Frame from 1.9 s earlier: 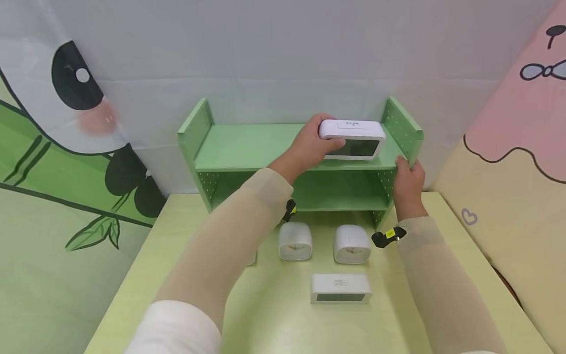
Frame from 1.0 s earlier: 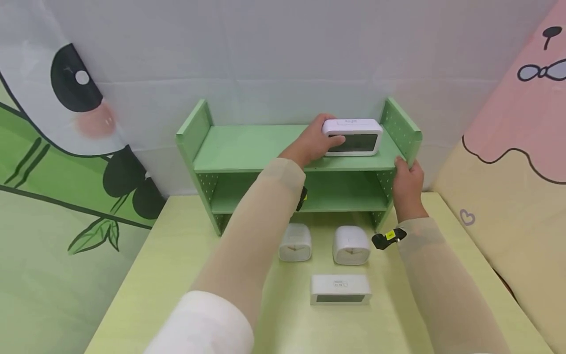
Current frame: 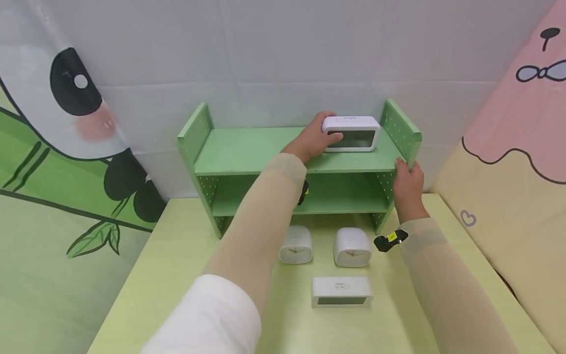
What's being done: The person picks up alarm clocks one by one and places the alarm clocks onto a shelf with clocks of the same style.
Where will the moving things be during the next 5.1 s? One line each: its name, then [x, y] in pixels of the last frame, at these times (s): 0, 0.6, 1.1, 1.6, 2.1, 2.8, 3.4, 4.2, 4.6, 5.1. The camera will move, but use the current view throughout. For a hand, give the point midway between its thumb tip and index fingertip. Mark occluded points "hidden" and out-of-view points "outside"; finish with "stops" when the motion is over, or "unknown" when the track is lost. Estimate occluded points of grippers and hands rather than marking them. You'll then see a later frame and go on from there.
left hand: [330, 125] [327, 124] [310, 118] [290, 125] [298, 160] [301, 216] [305, 244] [315, 267] [318, 275] [322, 284]

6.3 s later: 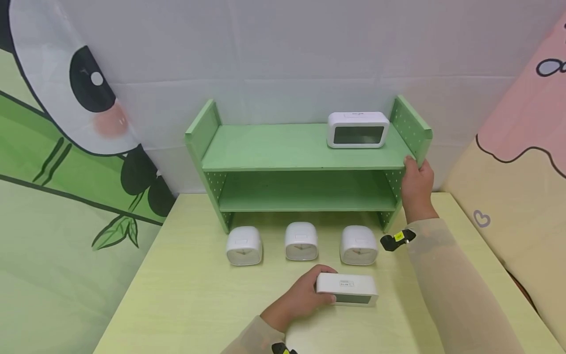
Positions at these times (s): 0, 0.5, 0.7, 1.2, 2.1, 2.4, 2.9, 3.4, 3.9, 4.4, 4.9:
cream rectangular digital alarm clock: [347, 289] [346, 291] [347, 289] [343, 285] [321, 276] [311, 270] [298, 250] [280, 210] [264, 183] [255, 157] [259, 143]
left hand: [327, 284] [326, 284] [326, 282] [322, 278] [302, 267] [293, 263] [281, 244] [262, 207] [245, 180] [236, 152] [241, 138]

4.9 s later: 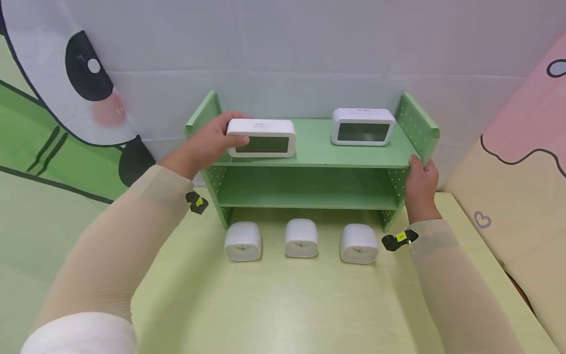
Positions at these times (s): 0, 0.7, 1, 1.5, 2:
cream rectangular digital alarm clock: [261, 138] [267, 130] stops
left hand: [243, 132] [249, 125] [252, 126] [251, 124] [249, 116]

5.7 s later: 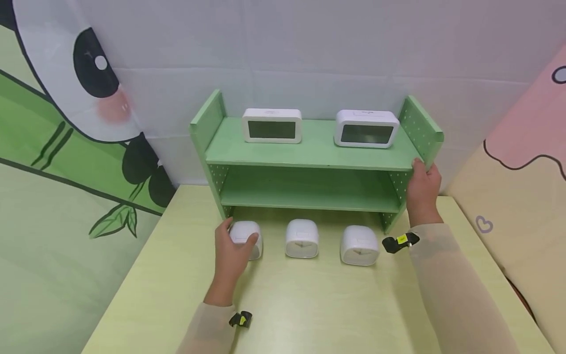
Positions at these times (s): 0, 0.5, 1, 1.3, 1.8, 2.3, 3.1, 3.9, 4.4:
white rounded analog alarm clock: [245, 241] [245, 241] [245, 241] [245, 241] [244, 240] [242, 239] [237, 225] [242, 201] [245, 185]
left hand: [236, 225] [234, 237] [237, 237] [237, 237] [239, 238] [237, 237] [232, 224] [237, 201] [239, 182]

